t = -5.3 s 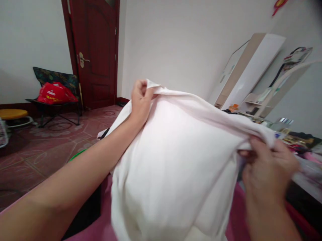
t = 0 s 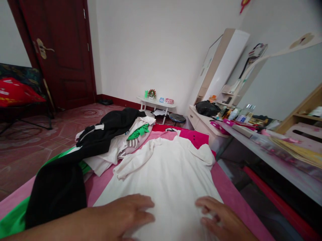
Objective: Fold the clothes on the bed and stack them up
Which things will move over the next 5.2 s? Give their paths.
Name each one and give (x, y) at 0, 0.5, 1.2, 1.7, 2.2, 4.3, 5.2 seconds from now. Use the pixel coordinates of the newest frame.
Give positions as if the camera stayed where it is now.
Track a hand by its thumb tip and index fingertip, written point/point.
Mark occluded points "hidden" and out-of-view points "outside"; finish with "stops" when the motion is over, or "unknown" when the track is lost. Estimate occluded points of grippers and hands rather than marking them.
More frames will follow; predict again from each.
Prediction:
white T-shirt with pastel lettering: (169, 187) (161, 187) (158, 187) (153, 189) (153, 188) (179, 181) (174, 173)
left hand: outside/(153, 221) (144, 159)/(147, 148) (142, 141)/(145, 134) unknown
right hand: (204, 219)/(196, 205) (193, 156)/(196, 149) (160, 157)/(159, 149) (154, 158)/(155, 150) (156, 158)/(156, 152) (176, 149)/(177, 143) (165, 139)/(167, 139)

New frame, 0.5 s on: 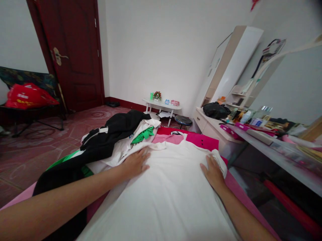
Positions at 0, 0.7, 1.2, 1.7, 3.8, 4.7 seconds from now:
white T-shirt with pastel lettering: (166, 197) (163, 197) (158, 199) (157, 199) (186, 193) (181, 182)
left hand: (148, 165)/(151, 153) (147, 145)/(149, 138) unknown
right hand: (202, 164)/(205, 156) (165, 164)/(165, 154) (159, 165)/(160, 156) (161, 165)/(161, 157) (183, 155)/(184, 149) (171, 143)/(173, 143)

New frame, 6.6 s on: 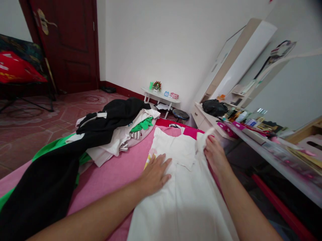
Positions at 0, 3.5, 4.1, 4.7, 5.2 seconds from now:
white T-shirt with pastel lettering: (179, 191) (169, 194) (169, 176) (167, 176) (164, 179)
left hand: (170, 175)/(171, 160) (165, 134)/(167, 136) (159, 140)/(159, 135) (156, 139)/(159, 133) (168, 137)/(169, 133)
right hand: (207, 143)/(208, 139) (180, 238)/(181, 240) (190, 149)/(188, 146) (182, 138)/(183, 135) (176, 142)/(173, 139)

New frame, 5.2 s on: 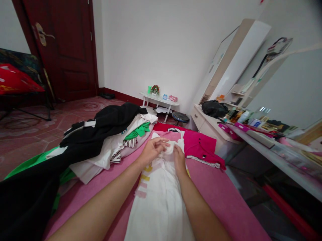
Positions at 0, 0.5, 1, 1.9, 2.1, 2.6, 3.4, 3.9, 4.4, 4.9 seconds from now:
white T-shirt with pastel lettering: (161, 194) (162, 194) (162, 194) (164, 221) (165, 227) (166, 216) (167, 203) (165, 199) (204, 124) (170, 195)
left hand: (164, 144)/(166, 139) (161, 168)/(162, 157) (154, 150)/(150, 153) (132, 212)/(154, 203) outside unknown
right hand: (174, 149)/(172, 145) (172, 154)/(173, 148) (173, 153)/(170, 150) outside/(186, 219) outside unknown

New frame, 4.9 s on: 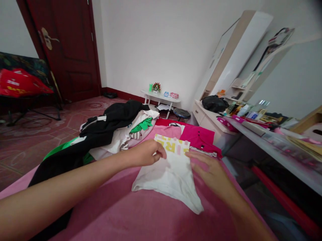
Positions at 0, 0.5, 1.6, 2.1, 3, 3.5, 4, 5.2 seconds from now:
white T-shirt with pastel lettering: (170, 171) (168, 171) (178, 163) (184, 159) (204, 137) stops
left hand: (157, 157)/(167, 161) (170, 154)/(172, 148) (181, 187)/(184, 178) (169, 157)/(170, 163) (170, 164)/(173, 167) (171, 165)/(174, 168) (172, 167)/(175, 169) (119, 115)/(114, 112)
right hand: (192, 165)/(185, 156) (173, 153)/(174, 146) (181, 156)/(183, 152) (185, 148)/(183, 143) (191, 138)/(195, 135) (171, 150)/(169, 145) (171, 155)/(169, 150) (172, 154)/(171, 150)

